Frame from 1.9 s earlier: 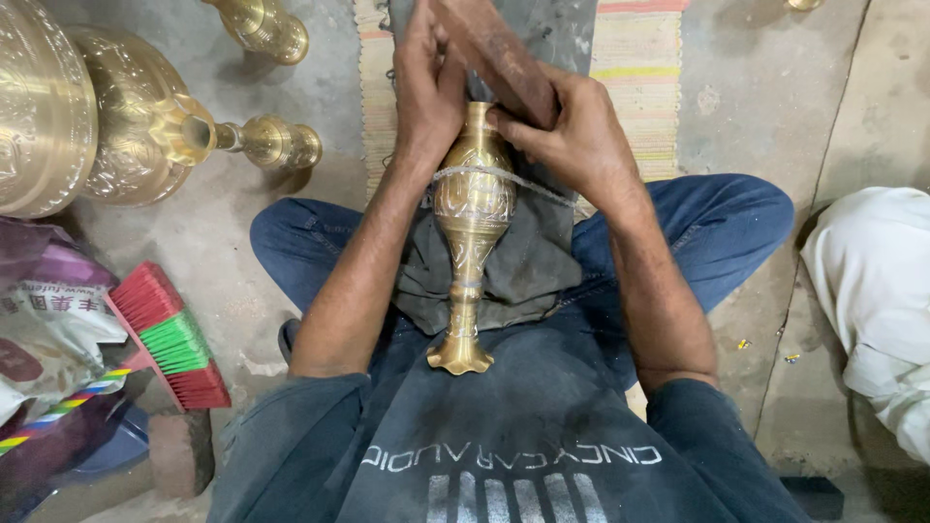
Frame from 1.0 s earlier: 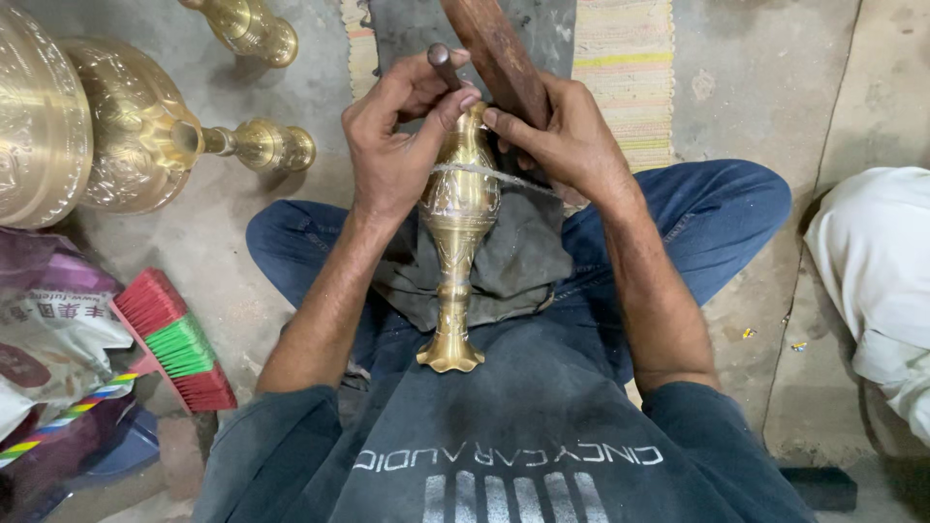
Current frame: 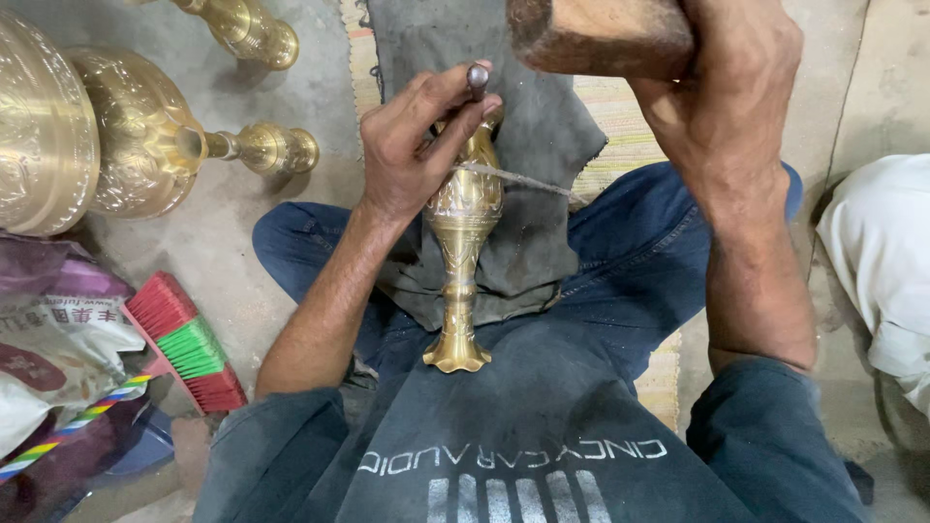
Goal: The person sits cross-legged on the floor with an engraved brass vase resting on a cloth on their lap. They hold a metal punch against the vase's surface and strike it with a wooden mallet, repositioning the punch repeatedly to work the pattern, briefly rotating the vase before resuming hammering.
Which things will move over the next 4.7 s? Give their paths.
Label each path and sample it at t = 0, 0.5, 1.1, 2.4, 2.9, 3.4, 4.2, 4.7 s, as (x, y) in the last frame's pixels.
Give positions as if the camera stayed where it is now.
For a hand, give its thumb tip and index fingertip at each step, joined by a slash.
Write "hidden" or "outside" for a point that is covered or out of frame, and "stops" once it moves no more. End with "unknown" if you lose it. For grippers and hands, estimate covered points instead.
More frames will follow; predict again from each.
wooden block mallet: (625, 35) (632, 30) (617, 31) (629, 23) (638, 34) (636, 33) (622, 24) (643, 27)
left hand: (491, 110)/(478, 70) (488, 103)/(474, 61) (486, 102)/(469, 60) (487, 101)/(472, 53) (486, 100)/(472, 52) (485, 95)/(467, 53) (486, 99)/(473, 53) (487, 93)/(468, 44)
right hand: (660, 66)/(664, 20) (658, 71)/(665, 25) (666, 72)/(663, 20) (659, 66)/(660, 23) (667, 62)/(666, 23) (666, 59)/(663, 26) (634, 40)/(650, 19) (665, 43)/(671, 12)

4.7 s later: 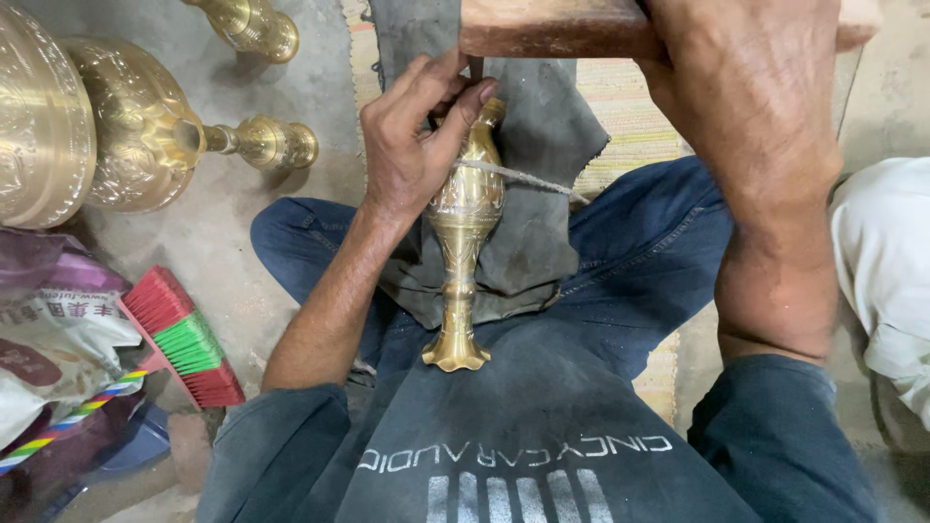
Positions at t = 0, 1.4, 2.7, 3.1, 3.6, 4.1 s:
wooden block mallet: (647, 25) (637, 19) outside (643, 12) (615, 14) (616, 10)
dark metal punch: (477, 68) (485, 58) (471, 52) stops
right hand: (669, 41)/(675, 11) (647, 37)/(655, 11) outside (627, 10)/(659, 10) (632, 27)/(649, 11) (623, 23)/(652, 6)

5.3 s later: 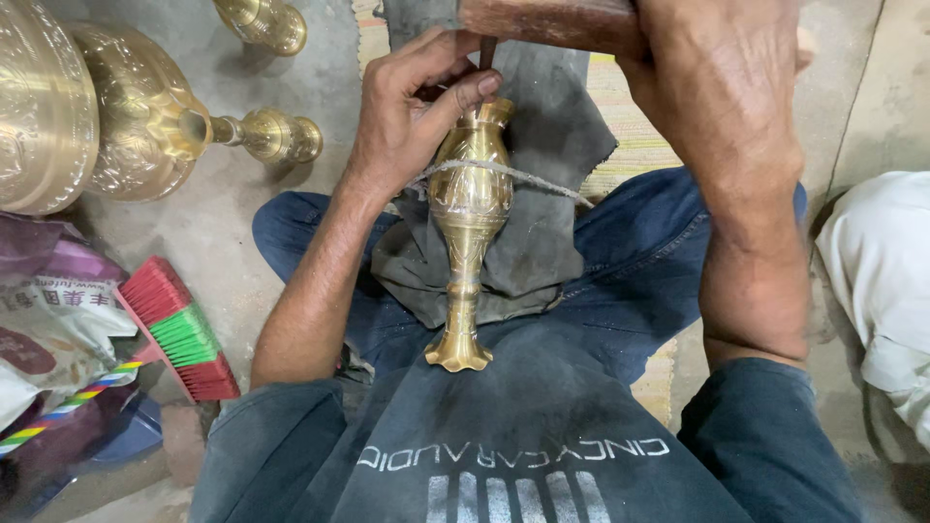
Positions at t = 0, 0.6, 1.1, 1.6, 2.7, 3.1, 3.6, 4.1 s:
wooden block mallet: (618, 25) (638, 22) (622, 27) (516, 58) (593, 47) (642, 42) (659, 42) (642, 33)
dark metal punch: (487, 54) (489, 48) (483, 55) hidden (495, 67) (498, 77) (495, 82) (498, 71)
left hand: (493, 82)/(494, 33) (495, 85)/(497, 38) (492, 86)/(498, 35) (455, 18)/(453, 9) (499, 99)/(491, 47) (502, 101)/(494, 58) (501, 100)/(495, 56) (502, 95)/(494, 50)
right hand: (626, 26)/outside (631, 43)/(653, 19) (639, 55)/(656, 23) (496, 106)/(512, 72) (605, 93)/(620, 32) (672, 77)/(680, 29) stops

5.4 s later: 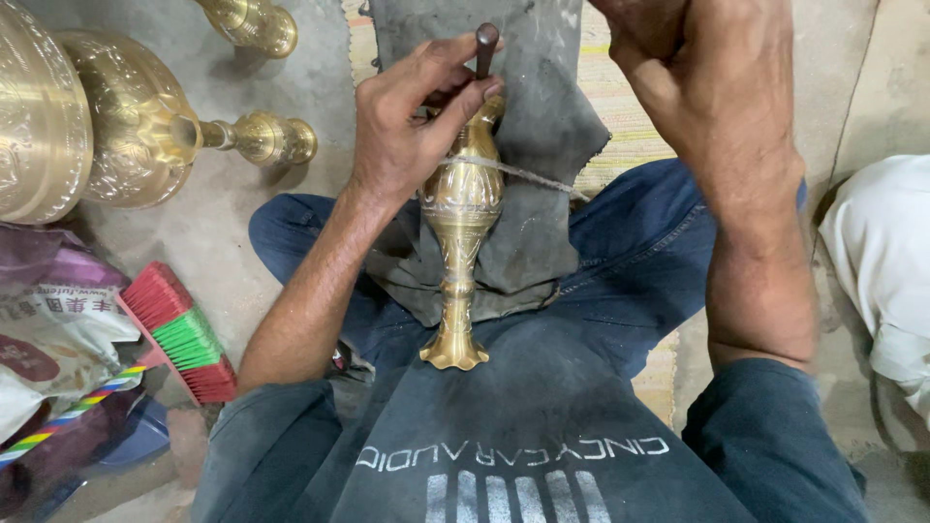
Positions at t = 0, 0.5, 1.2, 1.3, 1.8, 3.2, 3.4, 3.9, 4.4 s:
wooden block mallet: (651, 22) (632, 29) (631, 26) (652, 15) (647, 21) (613, 23) (628, 21) (610, 12) (638, 15)
left hand: (490, 89)/(475, 45) (491, 87)/(479, 41) (492, 83)/(482, 37) (492, 82)/(481, 37) (490, 87)/(480, 36) (490, 80)/(482, 32) (492, 78)/(477, 32) (493, 78)/(489, 31) (495, 79)/(486, 32)
right hand: (659, 58)/(675, 23) (644, 48)/(666, 23) (653, 48)/(665, 19) (653, 42)/(670, 17) (655, 52)/(668, 17) (618, 40)/(643, 11) (638, 41)/(654, 4) (613, 28)/(649, 21) (624, 43)/(649, 20)

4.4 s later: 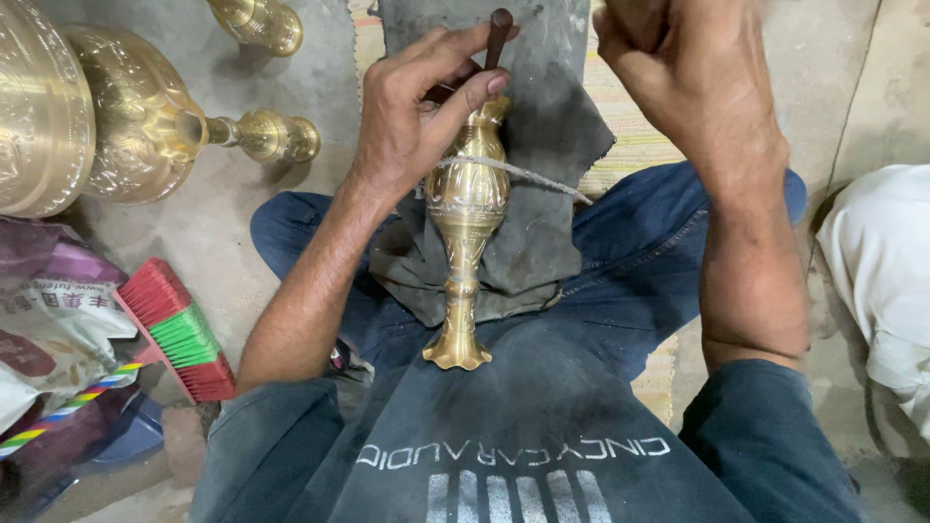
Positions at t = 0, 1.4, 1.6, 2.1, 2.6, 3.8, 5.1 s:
wooden block mallet: (642, 22) (621, 30) (638, 25) (620, 31) (629, 22) (675, 22) (652, 28)
left hand: (500, 81)/(493, 35) (504, 83)/(502, 31) (506, 83)/(503, 32) (503, 83)/(506, 34) (504, 85)/(511, 32) (498, 87)/(510, 39) (488, 94)/(500, 57)
right hand: (628, 49)/(653, 27) (640, 42)/(656, 7) (641, 61)/(655, 22) (630, 49)/(668, 35) (639, 31)/(668, 5) (657, 49)/(672, 14) (635, 62)/(647, 9)

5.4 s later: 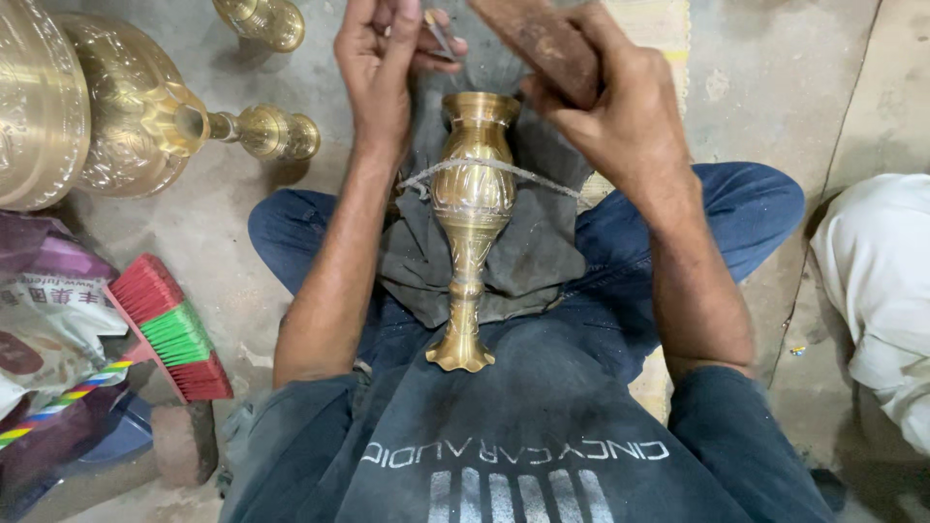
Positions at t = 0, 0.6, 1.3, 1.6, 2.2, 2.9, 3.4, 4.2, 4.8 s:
wooden block mallet: (552, 51) (544, 63) (497, 67) (550, 49) (649, 23) (653, 28) (641, 16) (635, 19) (648, 24)
dark metal punch: (437, 35) (435, 42) (431, 52) (464, 65) (475, 68) (482, 80) (477, 64) stops
left hand: (423, 6)/outside (489, 19)/(485, 16) (460, 78)/(447, 54) (483, 88)/(468, 48) (494, 93)/(473, 48) (495, 97)/(479, 55) (495, 93)/(478, 42) (492, 90)/(474, 47) (491, 89)/(476, 56)
right hand: (535, 90)/(553, 27) (510, 102)/(518, 88) (477, 116)/(526, 95) (521, 93)/(557, 52) (689, 51)/(690, 20) (686, 55)/(689, 24) (694, 50)/(699, 26) (672, 38)/(676, 26) (666, 40)/(684, 46)

